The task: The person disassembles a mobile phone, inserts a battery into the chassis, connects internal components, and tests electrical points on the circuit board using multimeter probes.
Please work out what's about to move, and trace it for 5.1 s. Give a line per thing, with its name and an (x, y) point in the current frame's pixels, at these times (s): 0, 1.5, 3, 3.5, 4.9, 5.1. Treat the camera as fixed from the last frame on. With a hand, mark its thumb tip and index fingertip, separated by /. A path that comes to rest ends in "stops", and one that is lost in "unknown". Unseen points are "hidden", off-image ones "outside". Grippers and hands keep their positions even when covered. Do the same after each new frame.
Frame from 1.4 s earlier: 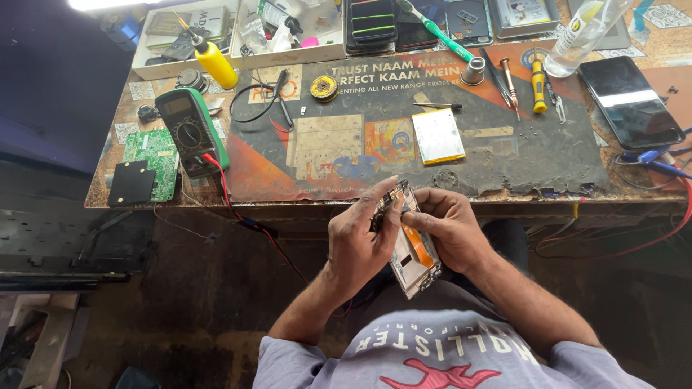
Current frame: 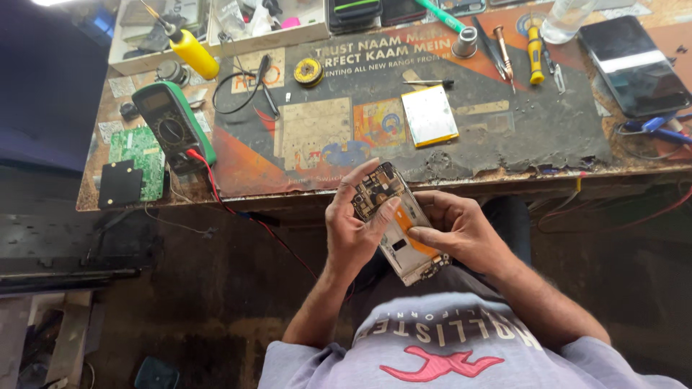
opened phone chassis: (400, 224) (375, 220) (405, 279) (401, 272) (394, 238) (392, 239)
white and yellow phone battery: (429, 116) (429, 116) (474, 115) (452, 175) (406, 251) (406, 250)
left hand: (395, 201)/(376, 163) (369, 199)/(341, 169) (383, 249)/(386, 238) (378, 243)/(381, 234) (367, 221)/(368, 206) (363, 221)/(364, 206)
right hand: (414, 234)/(403, 201) (402, 239)/(386, 206) (503, 114)/(490, 105) (469, 178)/(470, 135) (405, 248)/(409, 211) (404, 248)/(423, 197)

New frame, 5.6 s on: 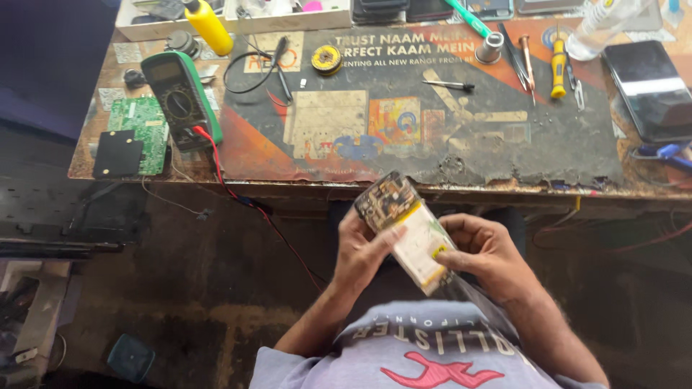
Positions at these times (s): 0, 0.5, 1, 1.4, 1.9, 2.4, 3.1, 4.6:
opened phone chassis: (407, 231) (412, 244) (411, 250) (413, 249) (414, 245) (418, 245) (420, 251) (427, 266)
white and yellow phone battery: (419, 244) (422, 260) (418, 269) (419, 270) (420, 262) (425, 261) (427, 273) (432, 281)
left hand: (402, 225)/(397, 194) (411, 236)/(413, 227) (410, 232)/(413, 228) (410, 231)/(415, 228) (406, 230)/(405, 213) (415, 238)/(406, 217) (423, 242)/(416, 224) (425, 233)/(422, 205)
right hand: (442, 259)/(432, 230) (434, 258)/(433, 222) (423, 266)/(425, 230) (426, 267)/(428, 231) (428, 300)/(424, 244) (440, 277)/(437, 239) (435, 255)/(430, 223) (436, 235)/(434, 197)

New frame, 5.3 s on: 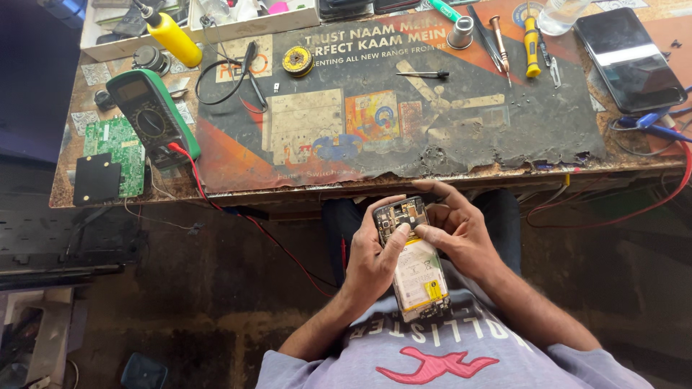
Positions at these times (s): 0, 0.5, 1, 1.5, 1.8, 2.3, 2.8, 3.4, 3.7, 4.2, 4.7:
opened phone chassis: (412, 258) (413, 259) (412, 255) (414, 256) (414, 257) (408, 253) (407, 232) (398, 151) (395, 143) (394, 143) (393, 135)
white and yellow phone battery: (418, 273) (419, 274) (420, 270) (421, 275) (420, 276) (416, 270) (422, 237) (411, 152) (406, 142) (433, 125) (406, 132)
left hand: (406, 228)/(401, 200) (404, 228)/(401, 199) (406, 227)/(400, 197) (409, 230)/(403, 199) (411, 230)/(406, 200) (401, 225)/(395, 197) (380, 224)/(373, 219) (370, 151)/(367, 120) (372, 141)/(370, 117) (371, 134)/(373, 117) (375, 132)/(375, 117)
right hand: (418, 231)/(419, 184) (429, 224)/(421, 182) (421, 229)/(418, 181) (422, 236)/(418, 182) (423, 238)/(415, 182) (423, 228)/(423, 188) (451, 234)/(446, 211) (414, 183)/(417, 117) (412, 127)/(408, 111) (437, 95)/(427, 93) (411, 163)/(394, 100)

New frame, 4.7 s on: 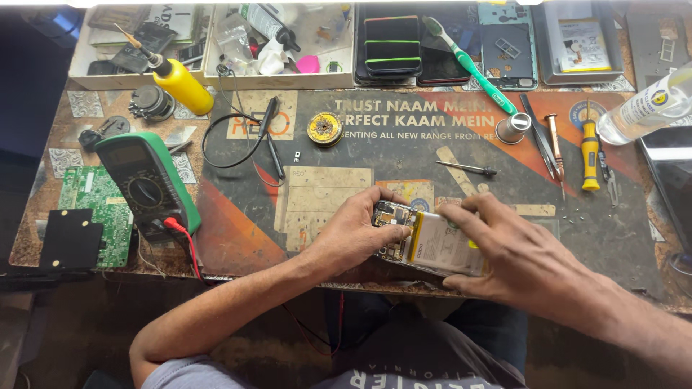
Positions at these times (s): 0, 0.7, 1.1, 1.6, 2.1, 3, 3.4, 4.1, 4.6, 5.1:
white and yellow phone battery: (447, 244) (443, 243) (440, 245) (436, 246) (431, 247) (434, 254) (439, 254) (443, 252) stops
right hand: (448, 283)/(435, 201) (453, 281)/(423, 221) (454, 280)/(416, 218) (448, 283)/(405, 220) (441, 284)/(407, 223) (442, 289)/(417, 228) (445, 290)/(415, 235) (441, 294)/(448, 223) (444, 292)/(454, 220) (445, 288)/(468, 207)

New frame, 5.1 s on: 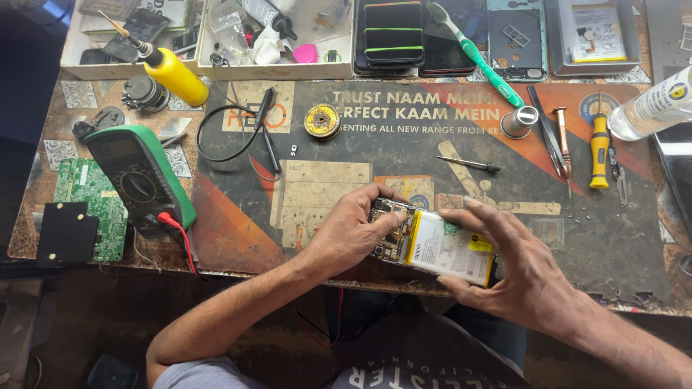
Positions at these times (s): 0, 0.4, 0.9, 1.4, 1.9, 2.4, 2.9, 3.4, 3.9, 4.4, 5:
opened phone chassis: (435, 242) (429, 242) (429, 240) (432, 245) (430, 252) (443, 279) (416, 368) (423, 332) (428, 320) (453, 276) (456, 259)
white and yellow phone battery: (452, 249) (447, 248) (445, 246) (446, 254) (450, 271) (460, 289) (433, 380) (439, 350) (437, 340) (460, 290) (463, 271)
left hand: (401, 214)/(405, 206) (404, 215)/(405, 207) (406, 217)/(405, 205) (403, 221)/(402, 179) (405, 221)/(394, 179) (406, 250)/(392, 198) (386, 353)/(379, 282) (404, 336)/(414, 327) (393, 298)/(399, 293) (419, 322)/(397, 288) (427, 303)/(432, 265)
right hand: (448, 283)/(474, 202) (442, 285)/(458, 209) (441, 284)/(446, 215) (441, 284)/(445, 210) (441, 298)/(455, 215) (482, 294)/(497, 228) (450, 362)/(438, 327) (455, 349)/(453, 308) outside/(475, 380) (480, 314)/(473, 291) (653, 357)/(670, 353)

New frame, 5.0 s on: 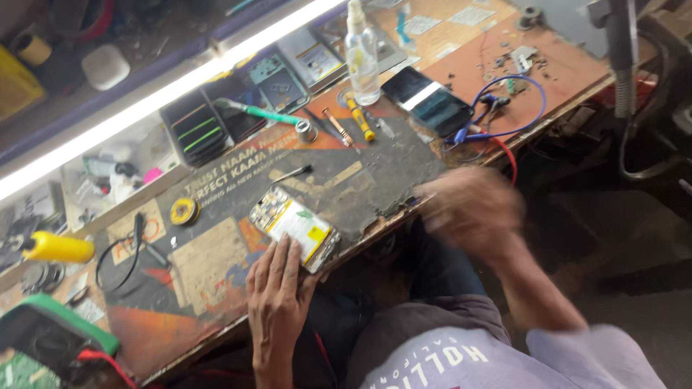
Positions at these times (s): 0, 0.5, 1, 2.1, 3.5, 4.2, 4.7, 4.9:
red power cable: (511, 164) (518, 211) (496, 193) (517, 132) (518, 142) (576, 191) (541, 217) (470, 188)
blue multi-connector cable: (505, 109) (505, 109) (505, 109) (472, 9) outside (496, 3) outside (472, 19)
left hand: (316, 272)/(293, 242) (321, 274)/(296, 242) (461, 203)/(447, 175) (488, 20)/(466, 8) (486, 20)/outside (484, 21)/(478, 16) (474, 36)/(476, 21) (442, 150)/(439, 132)
right hand: (428, 198)/(426, 188) (507, 149)/(509, 143) (512, 144)/(512, 139) (500, 7)/(494, 7) (488, 11)/(489, 4) (561, 103)/(563, 89) (527, 170)/(528, 156) (478, 190)/(478, 177)

